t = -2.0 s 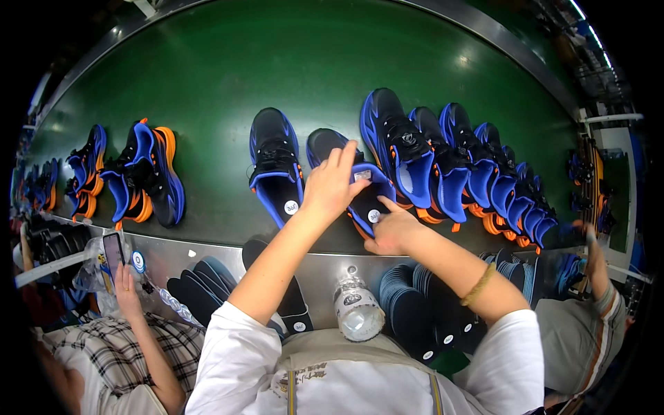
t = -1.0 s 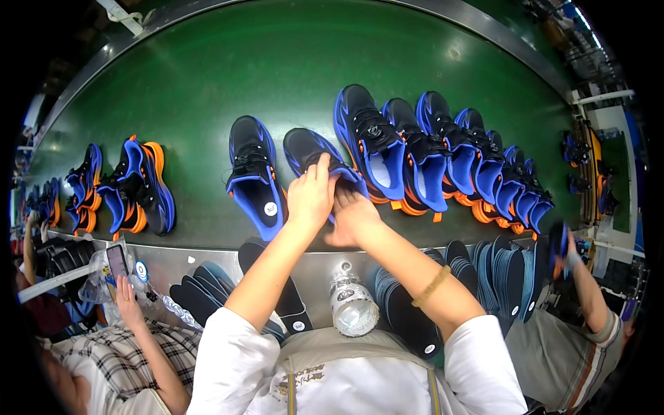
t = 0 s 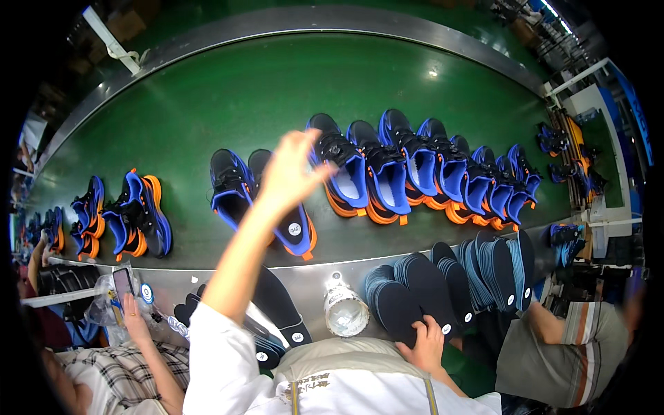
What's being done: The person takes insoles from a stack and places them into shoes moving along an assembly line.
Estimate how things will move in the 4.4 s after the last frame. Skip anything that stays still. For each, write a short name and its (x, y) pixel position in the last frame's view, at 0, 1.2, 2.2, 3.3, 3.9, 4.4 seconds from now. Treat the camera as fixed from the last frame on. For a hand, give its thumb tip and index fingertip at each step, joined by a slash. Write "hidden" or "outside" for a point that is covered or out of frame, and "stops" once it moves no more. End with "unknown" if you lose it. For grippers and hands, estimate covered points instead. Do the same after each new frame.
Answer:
black and blue sneaker: (337, 166) (332, 199) (338, 200) (336, 201) (325, 191) (325, 191)
black insole with blue underside: (427, 296) (347, 211) (350, 210) (347, 215) stops
black insole with blue underside: hidden hidden hidden hidden (453, 279) (466, 222)
left hand: (323, 165)/(311, 130) (333, 175)/(326, 179) (330, 178)/(316, 170) (325, 190)/(322, 184) (291, 158)/(287, 174) (385, 157)/(368, 145)
right hand: (397, 345)/(412, 326) (355, 235)/(362, 223) (357, 229)/(355, 225) (362, 261)/(363, 251) (452, 306)/(460, 284) (476, 245)/(474, 239)

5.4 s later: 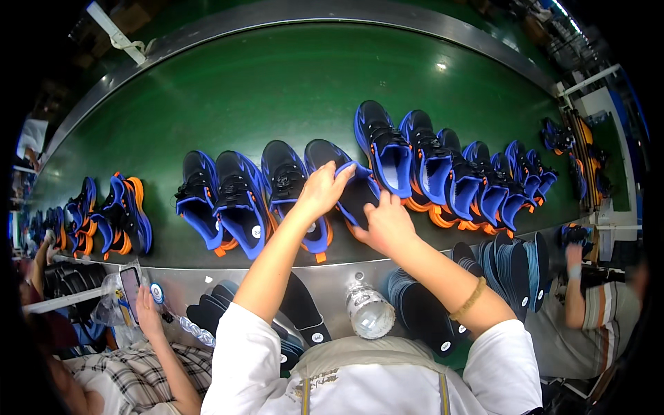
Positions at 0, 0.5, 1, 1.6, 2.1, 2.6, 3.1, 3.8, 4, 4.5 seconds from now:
black and blue sneaker: (342, 185) (339, 185) (340, 188) (344, 190) (327, 191) stops
black and blue sneaker: (385, 150) (385, 150) (385, 150) (385, 150) (385, 147) (398, 167) (400, 179) (400, 190) stops
black insole with blue underside: (358, 200) (349, 198) (349, 204) (362, 211) (348, 210) (334, 208) stops
black insole with blue underside: hidden hidden hidden hidden hidden (465, 285) (461, 282) (463, 256) (431, 219) (415, 204)
left hand: (354, 167)/(335, 175) (353, 171)/(339, 178) (354, 174)/(346, 171) (355, 194)/(348, 175) (420, 190)/(391, 179) (439, 200)/(423, 207) (408, 158)/(400, 152) (414, 169)/(400, 164) (416, 166)/(402, 171) (415, 167)/(399, 172)
right hand: (366, 221)/(371, 209) (356, 211)/(357, 208) (362, 219)/(363, 214) (377, 248)/(381, 242) (433, 222)/(452, 194) (482, 209)/(473, 193) (460, 315)/(469, 293) (471, 259)/(469, 259) (437, 224)/(436, 225) (420, 222)/(425, 210)

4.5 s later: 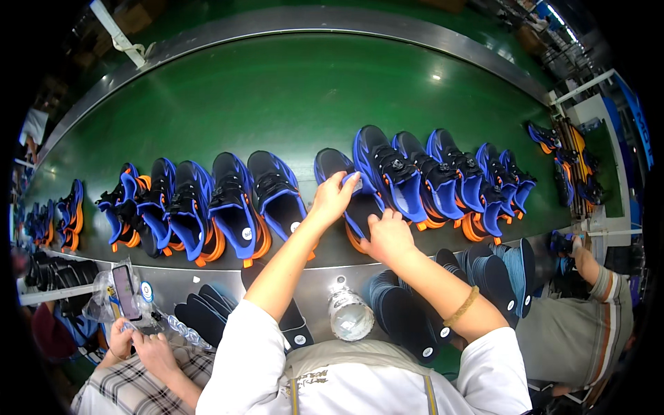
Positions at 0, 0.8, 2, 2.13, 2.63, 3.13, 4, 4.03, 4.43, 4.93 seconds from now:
black and blue sneaker: (350, 197) (343, 201) (348, 203) (341, 205) (332, 202) (347, 197) (336, 201) (334, 203) (332, 211) (348, 234)
black insole with blue underside: (362, 213) (356, 213) (366, 226) (354, 222) hidden hidden hidden hidden (342, 224) (361, 234)
left hand: (359, 174)/(347, 180) (347, 180)/(340, 185) (369, 207)/(359, 190) (360, 195)/(348, 180) (353, 198)/(339, 188) (357, 186)/(353, 176) (351, 187)/(347, 180) (349, 189)/(345, 182) (341, 199)/(336, 188) (313, 208)/(312, 212)
right hand: (368, 232)/(375, 219) (360, 227)/(361, 221) (390, 268)/(387, 259) (384, 263)/(381, 249) (331, 230)/(328, 217) (353, 221)/(342, 205) (356, 241)/(352, 221) (354, 243)/(350, 220) (379, 271)/(375, 244) (420, 276)/(436, 239)

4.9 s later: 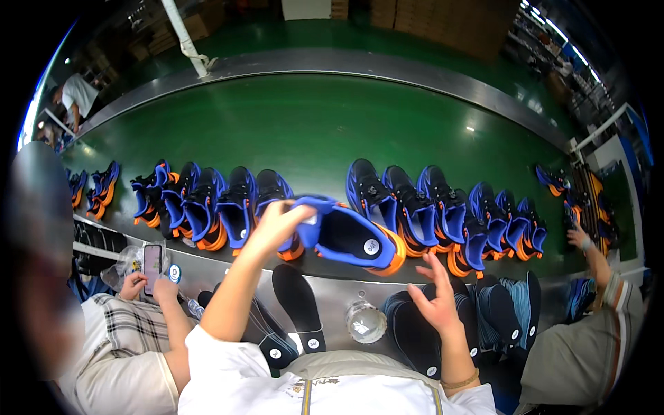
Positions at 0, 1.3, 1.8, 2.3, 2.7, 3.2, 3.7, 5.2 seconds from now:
black and blue sneaker: (337, 234) (313, 323) (330, 315) stops
black and blue sneaker: (371, 199) (371, 199) (371, 199) (369, 213) (370, 223) (368, 224) (371, 228) (363, 223)
black insole with blue underside: (351, 238) (331, 339) hidden hidden hidden hidden hidden hidden
black insole with blue underside: hidden (441, 311) (441, 317) (415, 240) (378, 230) (376, 235) stops
left hand: (310, 208)/(310, 214) (323, 304)/(307, 294) (395, 342)/(406, 332) (380, 188)/(367, 185) (380, 202)/(372, 207) (372, 207)/(365, 213) (371, 210)/(367, 212) (373, 215)/(369, 201)
right hand: (407, 290)/(426, 254) (424, 341)/(437, 317) (419, 367)/(433, 341) (433, 266)/(437, 262) (379, 247)/(381, 241) (387, 254)/(387, 252) (377, 246)/(378, 242) (375, 260)/(381, 250)

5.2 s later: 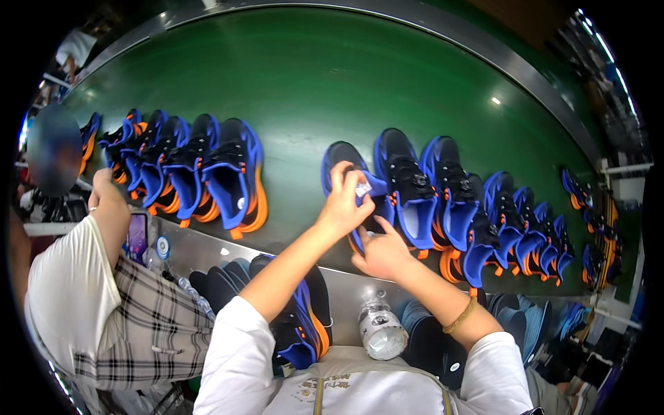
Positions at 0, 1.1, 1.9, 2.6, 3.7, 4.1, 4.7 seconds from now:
black and blue sneaker: (353, 197) (333, 191) (317, 181) stops
black and blue sneaker: (406, 189) (406, 189) (391, 193) (413, 216) (408, 219) stops
black and blue sneaker: (451, 191) (486, 195) (470, 187) stops
black insole with blue underside: (370, 220) (340, 205) (321, 198) stops
black insole with blue underside: hidden hidden (504, 306) (424, 228) (416, 225) stops
left hand: (364, 195)/(361, 178) (326, 176)/(334, 162) (402, 189)/(393, 149) (430, 199)/(422, 203) (421, 200)/(408, 198) (418, 203)/(404, 206) (419, 204)/(408, 206)
right hand: (357, 253)/(367, 239) (501, 238)/(508, 231) (494, 336)/(498, 327) (422, 247)/(423, 242) (418, 252)/(422, 248) (409, 237)/(412, 235) (412, 243)/(413, 240)

